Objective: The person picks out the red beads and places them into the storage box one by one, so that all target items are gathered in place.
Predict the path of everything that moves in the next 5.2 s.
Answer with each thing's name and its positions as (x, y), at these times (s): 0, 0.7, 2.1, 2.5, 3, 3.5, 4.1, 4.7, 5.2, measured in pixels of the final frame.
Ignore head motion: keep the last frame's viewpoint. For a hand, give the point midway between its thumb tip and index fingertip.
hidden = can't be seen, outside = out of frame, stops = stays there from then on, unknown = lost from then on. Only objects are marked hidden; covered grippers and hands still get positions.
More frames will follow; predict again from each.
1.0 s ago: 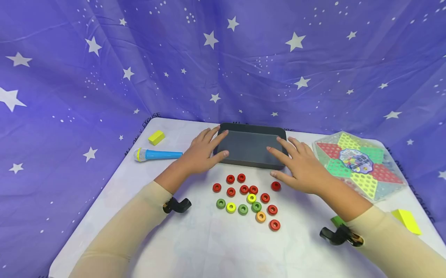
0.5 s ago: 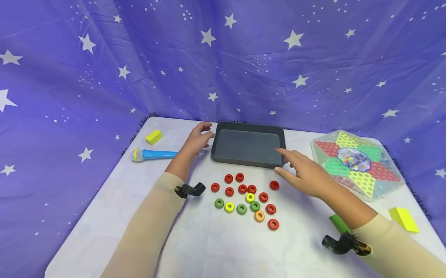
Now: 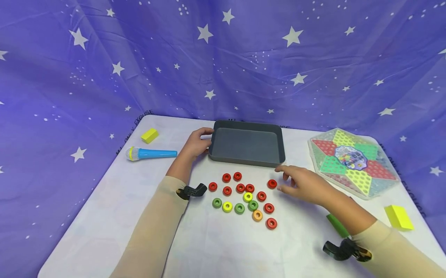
red ring bead: (272, 184) (271, 180) (264, 135) stops
red ring bead: (271, 223) (271, 223) (271, 223) (271, 223) (271, 223) (271, 223) (273, 191) (266, 130) (253, 129)
right hand: (280, 182) (272, 184) (268, 137) (265, 130) (268, 167) (269, 225) (272, 196) (266, 134) (254, 132)

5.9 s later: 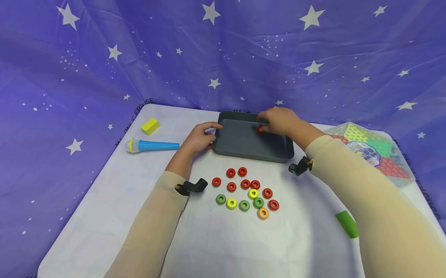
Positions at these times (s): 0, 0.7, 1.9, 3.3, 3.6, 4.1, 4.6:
red ring bead: (274, 205) (274, 205) (280, 142) (252, 126) stops
right hand: (262, 126) (278, 184) (280, 146) (252, 121) (257, 118) (266, 178) (272, 196)

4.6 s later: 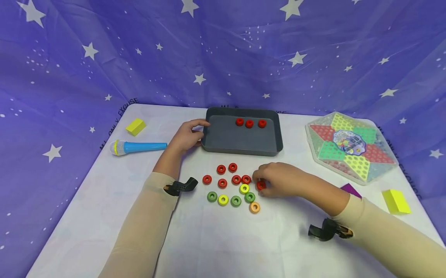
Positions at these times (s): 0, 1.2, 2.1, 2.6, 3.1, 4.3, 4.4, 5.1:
red ring bead: (261, 185) (234, 112) (229, 121) stops
red ring bead: (246, 179) (246, 179) (246, 179) (246, 179) (245, 180) (230, 121) (227, 120) (216, 120)
right hand: (261, 191) (235, 116) (230, 117) (254, 137) (246, 185) (231, 124) (227, 122) (219, 123)

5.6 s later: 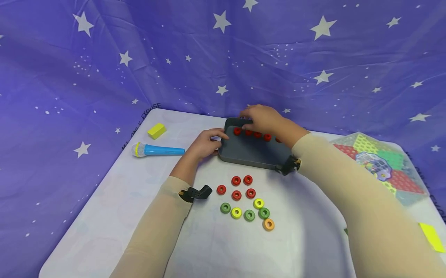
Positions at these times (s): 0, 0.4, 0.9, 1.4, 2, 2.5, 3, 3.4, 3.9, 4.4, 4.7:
red ring bead: (248, 180) (248, 180) (249, 179) (249, 181) (252, 153) (238, 134) (231, 140) stops
right hand: (243, 124) (256, 144) (251, 182) (250, 184) (252, 157) (238, 138) (232, 142) (234, 138) (259, 154) (253, 195) (251, 197)

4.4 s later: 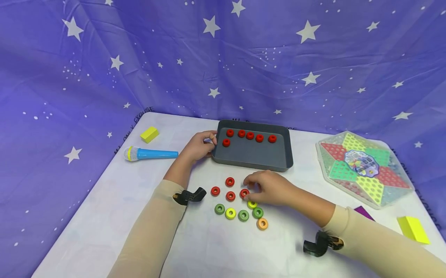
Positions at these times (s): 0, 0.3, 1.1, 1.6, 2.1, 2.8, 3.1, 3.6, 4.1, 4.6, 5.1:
red ring bead: (245, 194) (245, 193) (254, 167) (246, 140) (238, 139) (236, 142) stops
red ring bead: (230, 181) (230, 181) (230, 181) (230, 181) (230, 181) (230, 181) (230, 181) (230, 181) (229, 182) (233, 181) (246, 158)
right hand: (245, 195) (244, 197) (256, 172) (248, 143) (239, 141) (236, 142) (237, 135) (236, 173) (230, 186) (234, 185) (247, 163)

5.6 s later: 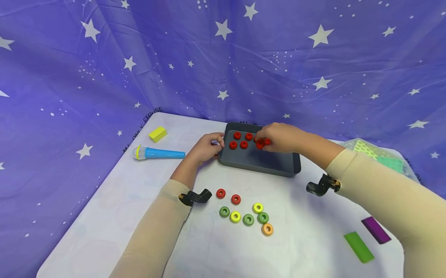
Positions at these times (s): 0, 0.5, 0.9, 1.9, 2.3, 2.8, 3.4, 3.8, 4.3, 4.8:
red ring bead: (236, 199) (236, 199) (236, 199) (236, 199) (236, 198) (243, 190) (263, 158) (266, 148) (265, 149) (265, 151)
right hand: (262, 147) (257, 146) (255, 148) (248, 180) (237, 204) (243, 197) (264, 163) (267, 151) (267, 152) (264, 146)

